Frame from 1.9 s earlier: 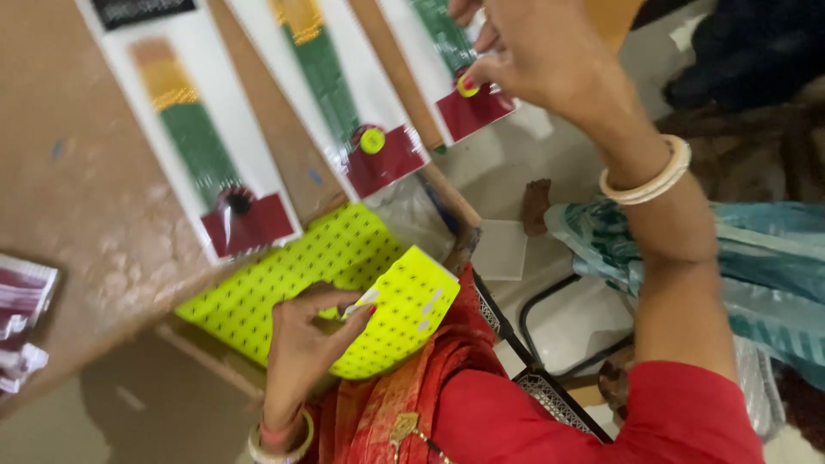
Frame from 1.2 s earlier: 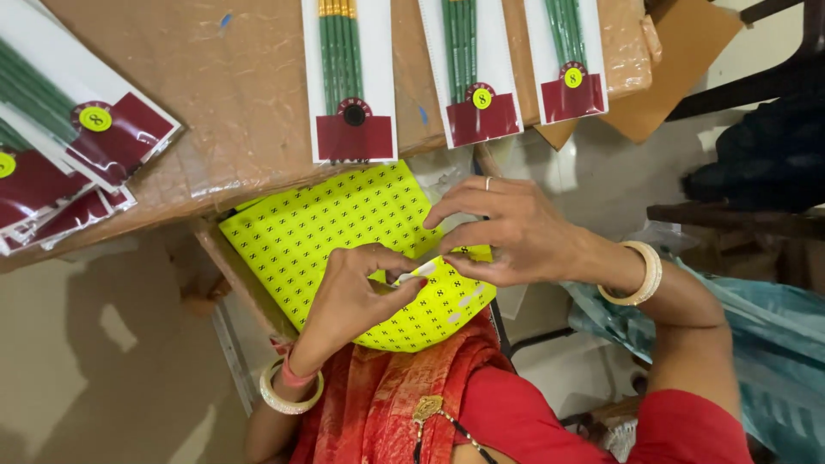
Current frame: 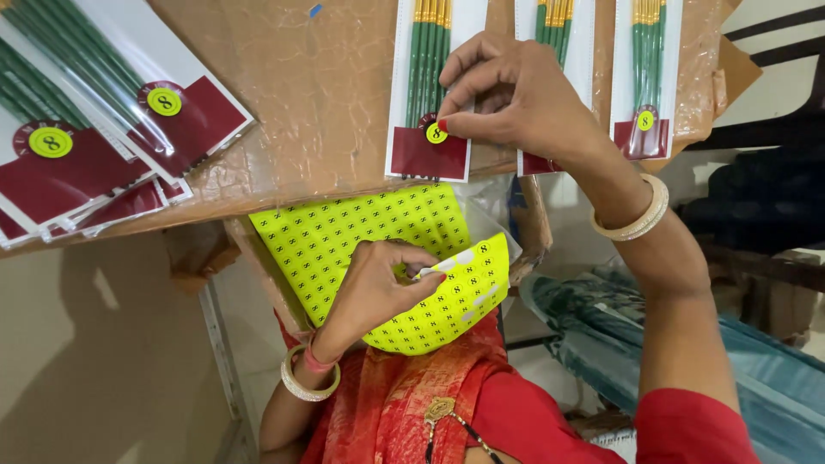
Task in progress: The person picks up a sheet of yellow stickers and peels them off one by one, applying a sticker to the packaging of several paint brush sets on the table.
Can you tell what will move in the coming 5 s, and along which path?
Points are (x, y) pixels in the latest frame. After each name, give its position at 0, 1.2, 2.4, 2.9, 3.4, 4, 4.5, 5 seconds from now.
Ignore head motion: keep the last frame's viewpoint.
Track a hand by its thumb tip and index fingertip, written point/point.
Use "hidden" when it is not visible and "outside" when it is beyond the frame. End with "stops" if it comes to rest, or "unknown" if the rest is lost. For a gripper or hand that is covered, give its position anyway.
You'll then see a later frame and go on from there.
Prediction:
yellow sticker sheet: (445, 299) (443, 300) (428, 305) (407, 298) (411, 293) (432, 242) (432, 243) (421, 263)
paint brush pack: (429, 77) (429, 77) (429, 77) (321, 22) hidden hidden hidden hidden
paint brush pack: (552, 36) (552, 36) (528, 12) outside hidden hidden hidden hidden
paint brush pack: (644, 71) (644, 71) outside outside hidden hidden hidden hidden
round yellow sticker: (436, 133) (435, 134) (422, 90) (339, 53) hidden hidden hidden hidden
left hand: (438, 277)/(434, 265) (433, 277)/(431, 268) (412, 271)/(411, 261) (386, 266)/(384, 254) (378, 264)/(375, 256) (381, 241)/(383, 233) (378, 241)/(379, 233) (385, 243)/(385, 236)
right hand: (451, 126)/(445, 114) (444, 126)/(443, 113) (519, 60)/outside (364, 52)/outside outside outside outside outside

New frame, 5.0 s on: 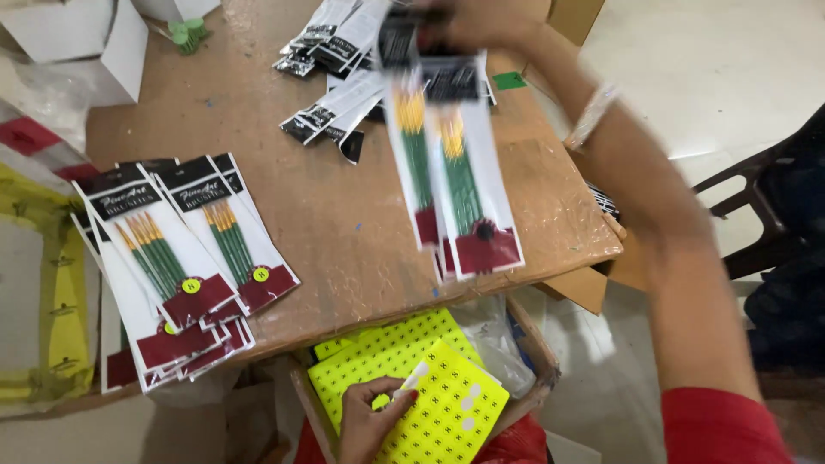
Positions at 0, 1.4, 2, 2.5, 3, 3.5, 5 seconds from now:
yellow sticker sheet: (445, 410) (444, 433) (446, 436) (445, 437) (435, 430) stops
paint brush pack: (470, 168) (434, 252) (495, 189) (502, 197) stops
paint brush pack: hidden (441, 304) (441, 304) (441, 304) (441, 304) (451, 234) (462, 233)
paint brush pack: (412, 142) (354, 231) stops
left hand: (411, 396)/(410, 390) (420, 407)/(418, 400) (424, 408)/(423, 399) (423, 410)/(422, 403) (410, 409)/(408, 401) stops
right hand: (409, 72)/(396, 60) (415, 219)/(423, 199) (477, 225)/(483, 210) (382, 261)/(410, 210) (402, 218)/(433, 173) (445, 188)/(449, 185) (399, 297)/(348, 276)

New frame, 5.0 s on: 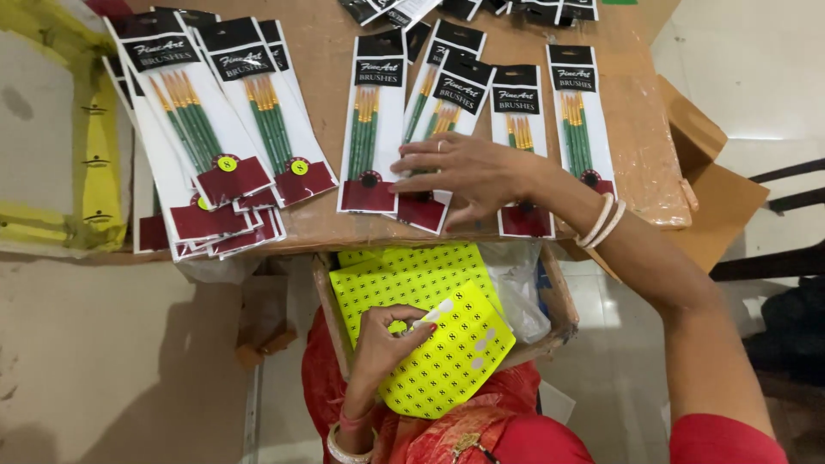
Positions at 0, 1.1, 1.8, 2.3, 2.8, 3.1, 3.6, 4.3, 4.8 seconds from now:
yellow sticker sheet: (449, 351) (450, 357) (457, 346) (473, 339) (499, 364) (497, 366) (490, 368) stops
paint brush pack: (441, 142) (467, 171) stops
paint brush pack: (432, 80) (423, 108) (423, 103) (420, 160) stops
round yellow sticker: hidden hidden hidden hidden (510, 319) (508, 319) (624, 198) (600, 190) (600, 192)
left hand: (430, 328)/(429, 319) (433, 331)/(432, 320) (436, 321)/(434, 310) (448, 322)/(446, 309) (489, 330)/(488, 320) (488, 328)/(488, 320) (473, 334)/(471, 325) (463, 336)/(463, 327) (463, 337)/(464, 328)
right hand: (441, 220)/(394, 186) (440, 47)/(464, 30) (424, 60)/(431, 2) (485, 280)/(467, 237) (521, 324)/(517, 312) (520, 324)/(522, 320) (629, 203)/(626, 192) (606, 188)/(598, 180) (602, 190)/(597, 182)

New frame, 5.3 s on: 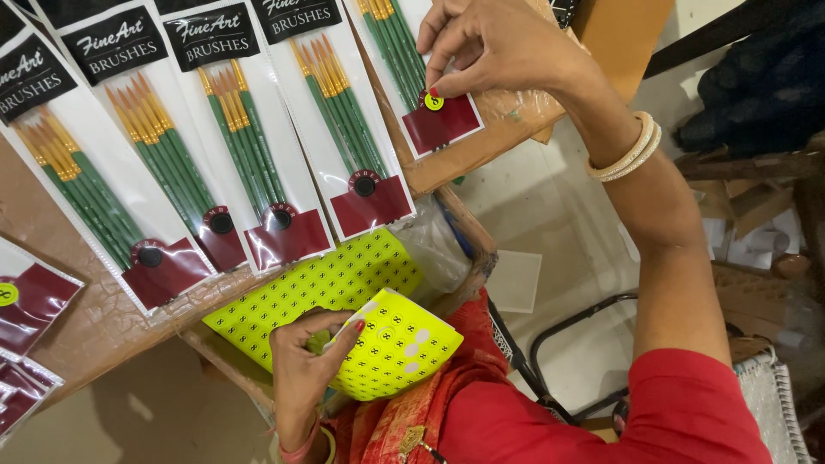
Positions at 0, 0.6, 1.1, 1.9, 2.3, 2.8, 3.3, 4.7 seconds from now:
yellow sticker sheet: (393, 344) (391, 341) (386, 317) (370, 307) (362, 324) (370, 299) (380, 312) (418, 342)
round yellow sticker: (433, 101) (422, 88) (406, 90) stops
left hand: (356, 327)/(355, 316) (361, 320)/(358, 309) (337, 325)/(302, 279) (298, 329)/(257, 310) (284, 330)/(243, 322) (315, 338)/(293, 316) (305, 346)/(299, 333) (379, 341)/(377, 319)
right hand: (439, 93)/(431, 84) (425, 93)/(427, 37) (414, 274)/(400, 240) (428, 246)/(440, 208) (439, 264)/(450, 233) (450, 260)/(449, 227) (460, 266)/(460, 250) (457, 284)/(457, 277)

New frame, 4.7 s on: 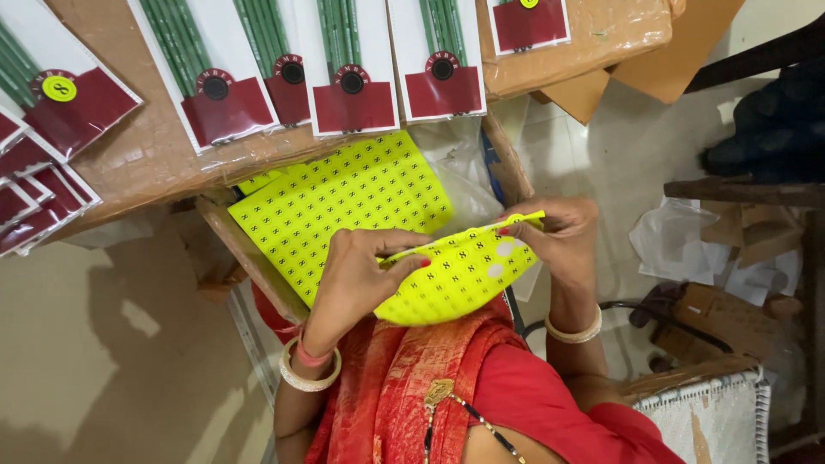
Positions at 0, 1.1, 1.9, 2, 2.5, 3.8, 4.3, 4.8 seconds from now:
yellow sticker sheet: (458, 271) (471, 259) (445, 276) (445, 276) (465, 264) (462, 248) (465, 249) (467, 257)
round yellow sticker: hidden hidden hidden hidden hidden (449, 52) (447, 50) (426, 43)
left hand: (425, 258)/(425, 237) (410, 243)/(408, 235) (408, 250)/(420, 242) (408, 251)/(420, 243) (401, 248)/(411, 249) (396, 239)/(407, 240) (396, 239)/(408, 238) (396, 243)/(407, 250)
right hand: (505, 225)/(507, 219) (531, 210)/(533, 197) (413, 233)/(411, 227) (413, 233)/(411, 227) (455, 195)/(455, 188) (460, 55)/(463, 46) (455, 59)/(463, 47) (433, 124)/(427, 99)

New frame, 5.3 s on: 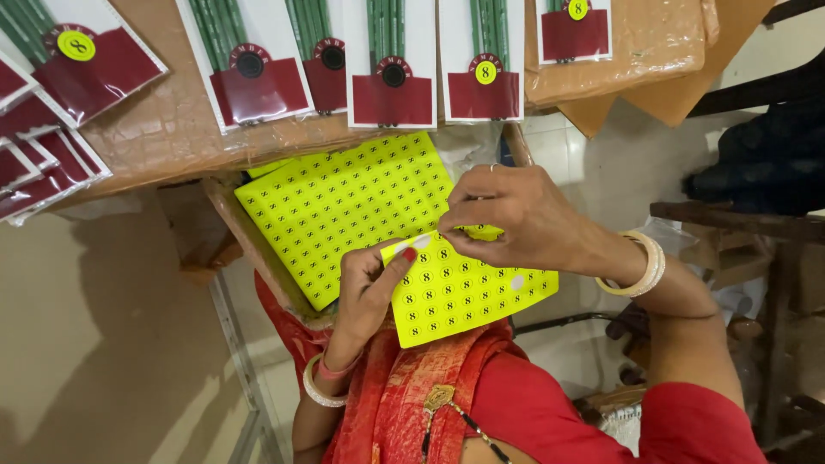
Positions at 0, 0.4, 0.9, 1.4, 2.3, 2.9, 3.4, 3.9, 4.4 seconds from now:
yellow sticker sheet: (470, 284) (462, 281) (465, 267) (462, 261) (464, 262) (479, 267) (469, 270) (463, 260) (444, 242)
round yellow sticker: hidden hidden (424, 81) (410, 84) (414, 92) (402, 67) stops
round yellow sticker: hidden hidden hidden hidden hidden hidden (455, 224) (459, 215) (356, 56)
left hand: (412, 254)/(423, 255) (406, 250)/(416, 246) (410, 250)/(420, 249) (409, 246)/(417, 247) (407, 248)/(415, 248) (402, 249)/(414, 253) (401, 249)/(409, 255) (398, 238)/(410, 237) (395, 230)/(406, 227)
right hand: (451, 237)/(446, 228) (452, 248)/(452, 241) (442, 74)/(436, 64) (424, 75)/(424, 67) (421, 83)/(426, 73) (438, 166)/(435, 143) (466, 226)/(452, 211) (465, 213)/(458, 204) (364, 39)/(368, 35)

